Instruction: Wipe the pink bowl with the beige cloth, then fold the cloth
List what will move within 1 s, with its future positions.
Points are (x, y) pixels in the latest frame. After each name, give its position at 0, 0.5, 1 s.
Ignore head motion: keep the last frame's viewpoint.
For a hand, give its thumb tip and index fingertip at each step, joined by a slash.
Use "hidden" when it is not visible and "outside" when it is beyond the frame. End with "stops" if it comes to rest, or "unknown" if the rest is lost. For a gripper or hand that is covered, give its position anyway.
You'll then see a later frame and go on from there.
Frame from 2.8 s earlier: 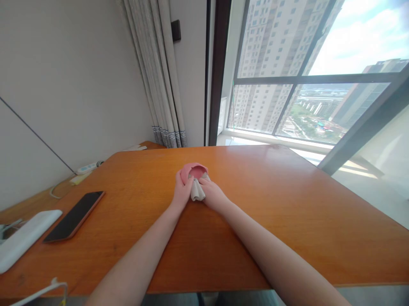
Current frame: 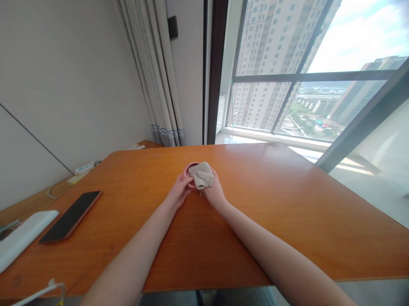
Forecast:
pink bowl: (194, 175) (189, 173) (197, 183)
left hand: (196, 176)/(198, 168) (188, 173)/(191, 165) unknown
right hand: (196, 180)/(199, 169) (193, 186)/(192, 178) (202, 179)/(202, 177)

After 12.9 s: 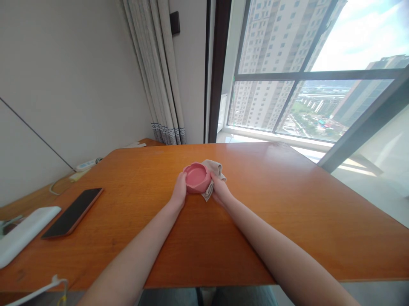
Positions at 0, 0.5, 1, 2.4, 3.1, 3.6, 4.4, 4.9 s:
pink bowl: (197, 178) (199, 179) (203, 185) (192, 173) (240, 163) (267, 170) (271, 171) (271, 171)
beige cloth: (213, 174) (214, 180) (214, 171) (205, 195) (206, 190) (207, 190) (202, 185) (202, 176)
left hand: (186, 171)/(190, 169) (190, 171)/(193, 172) (194, 174)/(195, 175) (181, 170)/(185, 169) (211, 192)/(208, 186) (211, 207)/(209, 194) (189, 178)/(187, 171) (172, 175)/(171, 168)
right hand: (209, 170)/(208, 168) (210, 169)/(208, 169) (212, 170)/(210, 170) (209, 174)/(216, 181) (250, 156)/(246, 157) (280, 164)/(278, 167) (217, 176)/(214, 175) (219, 178)/(218, 173)

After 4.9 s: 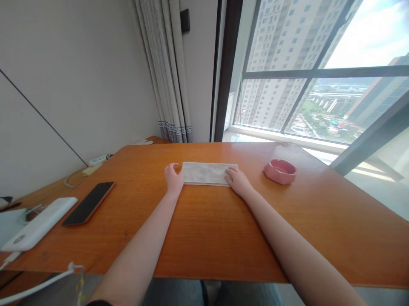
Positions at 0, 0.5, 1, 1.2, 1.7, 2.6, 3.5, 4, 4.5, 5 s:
beige cloth: (209, 174) (209, 174) (210, 175) (211, 182) (211, 183) (204, 179) (204, 179) (204, 178) (210, 180) (223, 185)
left hand: (180, 172)/(179, 166) (192, 185)/(196, 183) (191, 186)/(193, 186) (201, 184)/(195, 189) (201, 180)/(197, 173) (176, 177)/(175, 174) (213, 182)/(216, 180) (218, 185)/(223, 184) (206, 173)/(209, 168) (215, 188)/(216, 176)
right hand: (226, 176)/(225, 171) (227, 184)/(222, 182) (226, 184)/(226, 184) (221, 177)/(227, 186) (218, 180)/(225, 171) (215, 183)/(220, 173) (218, 183)/(220, 176) (219, 183)/(222, 175) (221, 174)/(221, 165) (209, 183)/(212, 173)

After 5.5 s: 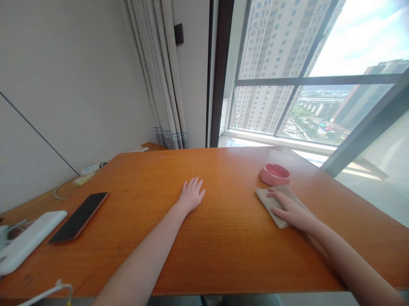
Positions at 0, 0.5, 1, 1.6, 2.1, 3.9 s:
beige cloth: (283, 206) (308, 209) stops
left hand: (204, 190)/(203, 181) (204, 189)/(202, 181) (203, 180)/(201, 177) (202, 182)/(202, 177) stops
right hand: (273, 208)/(266, 198) (238, 183)/(233, 180) (205, 180)/(200, 175) (203, 181)/(199, 177) (203, 181)/(199, 177) (263, 174)/(265, 178)

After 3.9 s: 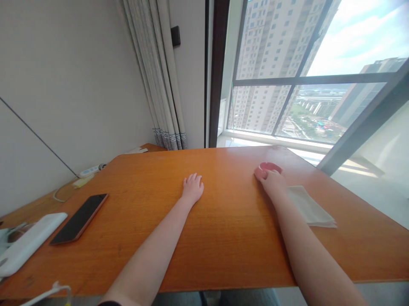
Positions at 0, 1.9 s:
pink bowl: (268, 173) (129, 182)
left hand: (201, 183)/(201, 178) (144, 182)/(141, 172)
right hand: (259, 173)/(261, 178) (288, 203)/(286, 208)

